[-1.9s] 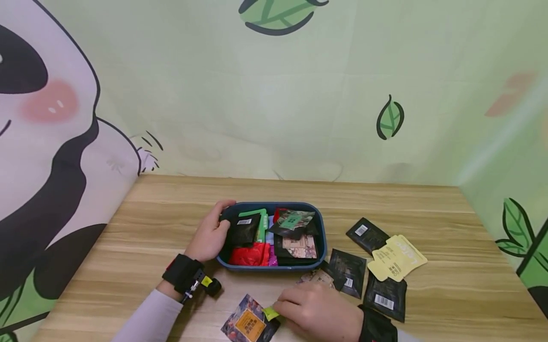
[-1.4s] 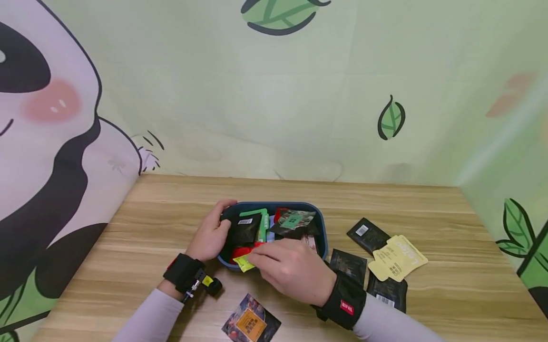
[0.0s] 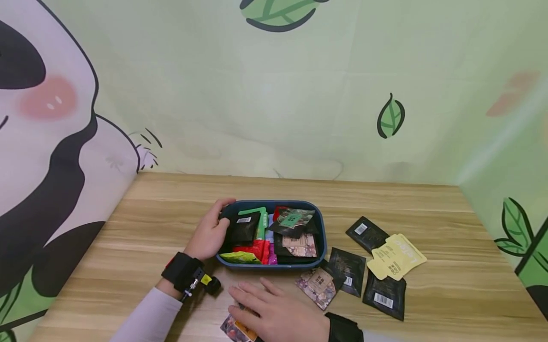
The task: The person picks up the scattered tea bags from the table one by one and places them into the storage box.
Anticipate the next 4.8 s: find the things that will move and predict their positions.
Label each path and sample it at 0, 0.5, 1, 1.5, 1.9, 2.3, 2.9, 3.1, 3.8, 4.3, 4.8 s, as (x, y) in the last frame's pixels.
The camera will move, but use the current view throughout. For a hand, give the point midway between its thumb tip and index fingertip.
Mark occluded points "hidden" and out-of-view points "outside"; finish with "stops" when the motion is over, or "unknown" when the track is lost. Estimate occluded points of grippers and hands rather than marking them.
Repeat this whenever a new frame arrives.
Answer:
floral tea bag with orange label: (242, 328) (242, 326) (248, 321) (257, 316) (256, 317) (251, 319) (245, 232) (242, 221) stops
pale yellow tea bags: (396, 257) (396, 257) (396, 257) (396, 257) (396, 257) (396, 257) (396, 257) (396, 257) (396, 257) (396, 257) (385, 259)
right hand: (238, 318) (237, 322) (243, 326) (249, 313) (257, 310) (251, 314) (248, 224) (243, 216) (283, 221) (354, 227) (370, 248)

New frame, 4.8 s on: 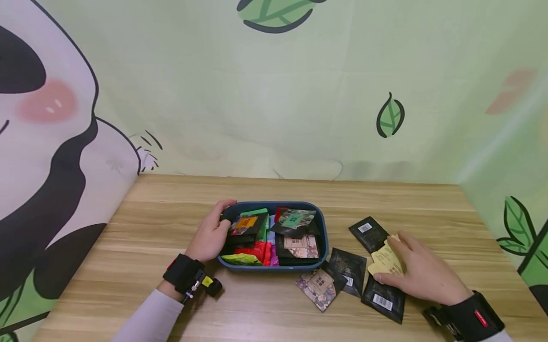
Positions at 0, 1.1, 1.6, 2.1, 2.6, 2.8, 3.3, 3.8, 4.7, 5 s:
pale yellow tea bags: (386, 260) (380, 261) (378, 258) (372, 247) (313, 217) (286, 216) (265, 220) stops
right hand: (371, 248) (367, 252) (362, 252) (355, 241) (305, 214) (282, 214) (268, 219) (324, 239) (365, 294) (364, 297)

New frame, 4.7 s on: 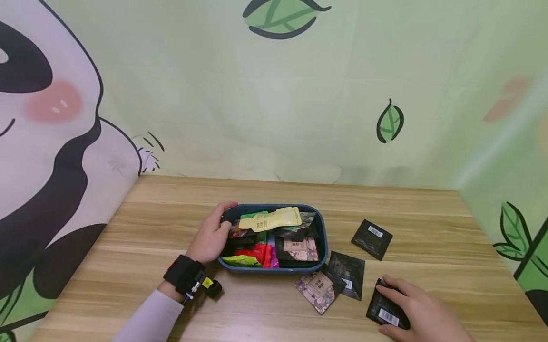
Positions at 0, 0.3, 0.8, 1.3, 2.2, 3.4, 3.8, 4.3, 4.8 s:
black tea bag with barcode: (389, 307) (388, 310) (376, 290) (294, 246) (253, 224) stops
black tea bag with barcode: (372, 239) (372, 239) (372, 239) (372, 239) (372, 239) (373, 239) (373, 239) (354, 222) (283, 214)
right hand: (364, 297) (363, 299) (351, 278) (283, 241) (299, 227) (360, 238) (364, 238) (349, 220) (284, 210)

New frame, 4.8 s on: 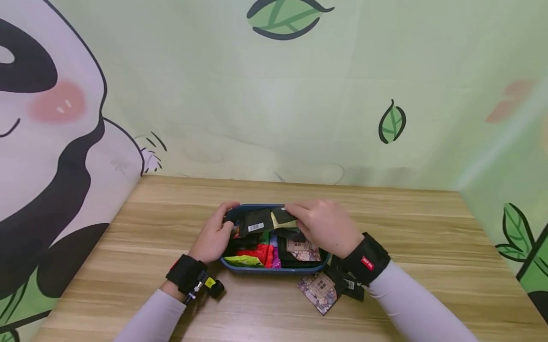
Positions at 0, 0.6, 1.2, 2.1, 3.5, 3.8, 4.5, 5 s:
black tea bag with barcode: (285, 215) (250, 224) (250, 224) (250, 224) (250, 224) hidden hidden hidden
black tea bag with barcode: (348, 283) (348, 283) (348, 283) (355, 274) (281, 225) (254, 226) (249, 225) (249, 225)
right hand: (286, 210) (270, 224) (319, 239) (341, 269) (280, 217) (254, 220) (294, 249) (319, 285)

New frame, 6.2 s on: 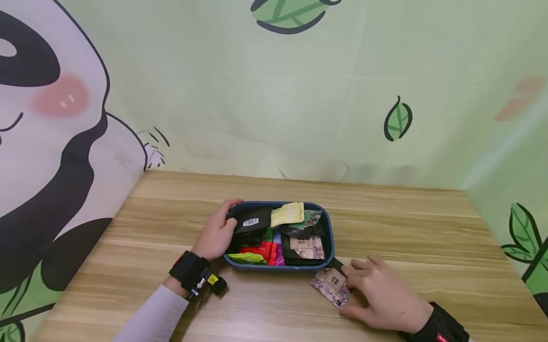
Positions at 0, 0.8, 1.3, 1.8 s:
pink floral tea bag: (334, 283) (340, 271) (341, 270) (347, 256)
right hand: (332, 284) (332, 266) (332, 262) (345, 252)

